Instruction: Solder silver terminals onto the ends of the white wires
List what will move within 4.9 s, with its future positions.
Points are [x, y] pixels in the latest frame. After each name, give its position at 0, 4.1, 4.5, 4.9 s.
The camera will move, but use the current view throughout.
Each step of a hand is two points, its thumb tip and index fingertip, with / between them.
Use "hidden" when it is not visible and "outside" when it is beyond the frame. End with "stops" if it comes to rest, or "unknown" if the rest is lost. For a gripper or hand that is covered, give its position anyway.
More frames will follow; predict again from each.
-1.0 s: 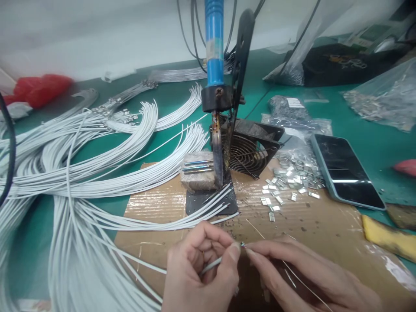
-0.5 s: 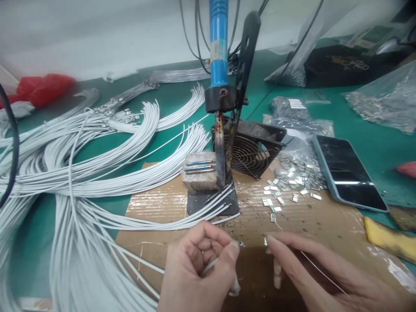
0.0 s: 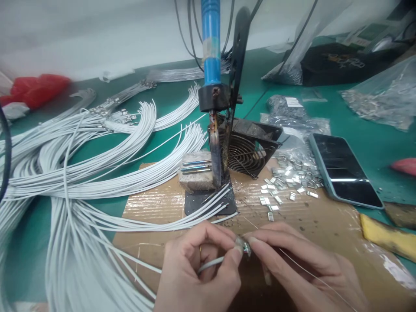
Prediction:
thin solder wire: [298, 264] [268, 226] stops
white wire: [211, 263] [190, 208] stops
silver terminal: [246, 248] [219, 190] stops
left hand: [245, 250]/[238, 260] [214, 192]/[211, 199] stops
right hand: [247, 241]/[248, 252] [232, 196]/[243, 216] stops

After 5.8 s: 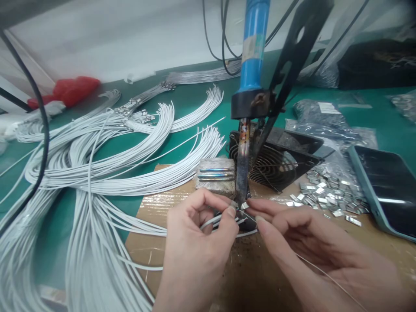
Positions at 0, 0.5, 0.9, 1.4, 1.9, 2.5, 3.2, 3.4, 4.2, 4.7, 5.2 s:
thin solder wire: [311, 263] [311, 264] [311, 264] [312, 267] [307, 267] [303, 268] [303, 268] [303, 268] [303, 267] [304, 268] [303, 263]
left hand: [236, 206]/[232, 215] [237, 209]/[233, 216] [236, 210]/[233, 218] [236, 210]/[233, 220] [238, 210]/[236, 219] [240, 211]/[238, 221] [237, 211]/[236, 221] [238, 211]/[237, 221] [237, 209]/[236, 221] [239, 213]/[237, 222] [241, 213]/[239, 221]
right hand: [258, 219]/[269, 241] [258, 220]/[268, 242] [257, 221]/[268, 240] [258, 216]/[270, 241] [252, 220]/[267, 242] [254, 221]/[260, 242] [250, 221]/[261, 242] [251, 221]/[261, 240] [249, 223]/[258, 236] [252, 224]/[261, 237] [252, 234]/[259, 236]

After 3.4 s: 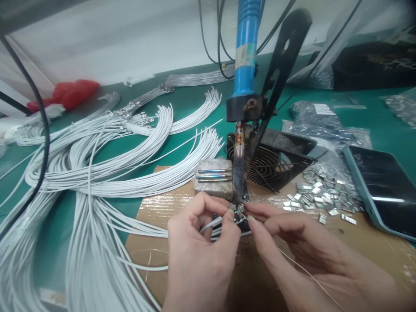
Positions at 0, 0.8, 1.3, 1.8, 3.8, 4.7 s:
thin solder wire: [298, 265] [298, 264] [298, 265] [298, 261] [379, 308] outside
white wire: [209, 225] [210, 225] [209, 224] [209, 226] outside [247, 272]
silver terminal: [240, 209] [240, 209] [240, 208] [241, 209] outside [262, 247]
left hand: [236, 211]/[234, 221] [234, 210]/[234, 221] [237, 213]/[235, 222] [238, 213]/[236, 221] [223, 287]/[230, 301] outside
right hand: [248, 221]/[258, 239] [246, 223]/[255, 235] [249, 224]/[258, 237] [249, 233]/[256, 236] [395, 276]/[339, 297] [296, 238]/[297, 239]

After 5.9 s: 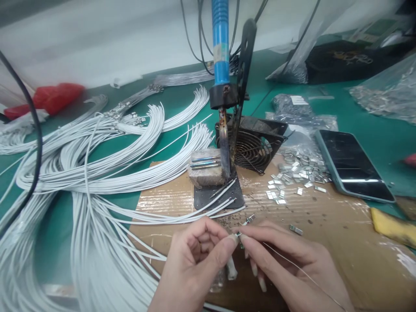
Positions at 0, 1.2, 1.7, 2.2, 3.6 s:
thin solder wire: [296, 266] hidden hidden [297, 262] [306, 250]
white wire: [219, 251] [217, 262] [214, 245] [211, 255] [209, 250]
silver terminal: [239, 236] [246, 247] [246, 244] [246, 239] [244, 232]
left hand: [245, 232]/[230, 250] [248, 232]/[237, 263] [246, 226]/[231, 236] [248, 234]/[231, 241] [243, 235]/[234, 241]

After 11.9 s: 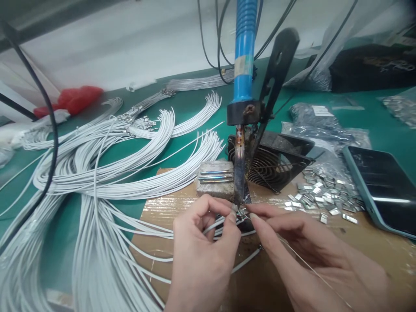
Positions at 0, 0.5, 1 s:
thin solder wire: [303, 260] [384, 303] outside
white wire: [213, 226] [238, 261] [238, 261]
silver terminal: [243, 211] [264, 241] [264, 241]
left hand: [238, 216]/[233, 220] [213, 250]/[222, 255] [194, 241]/[196, 241]

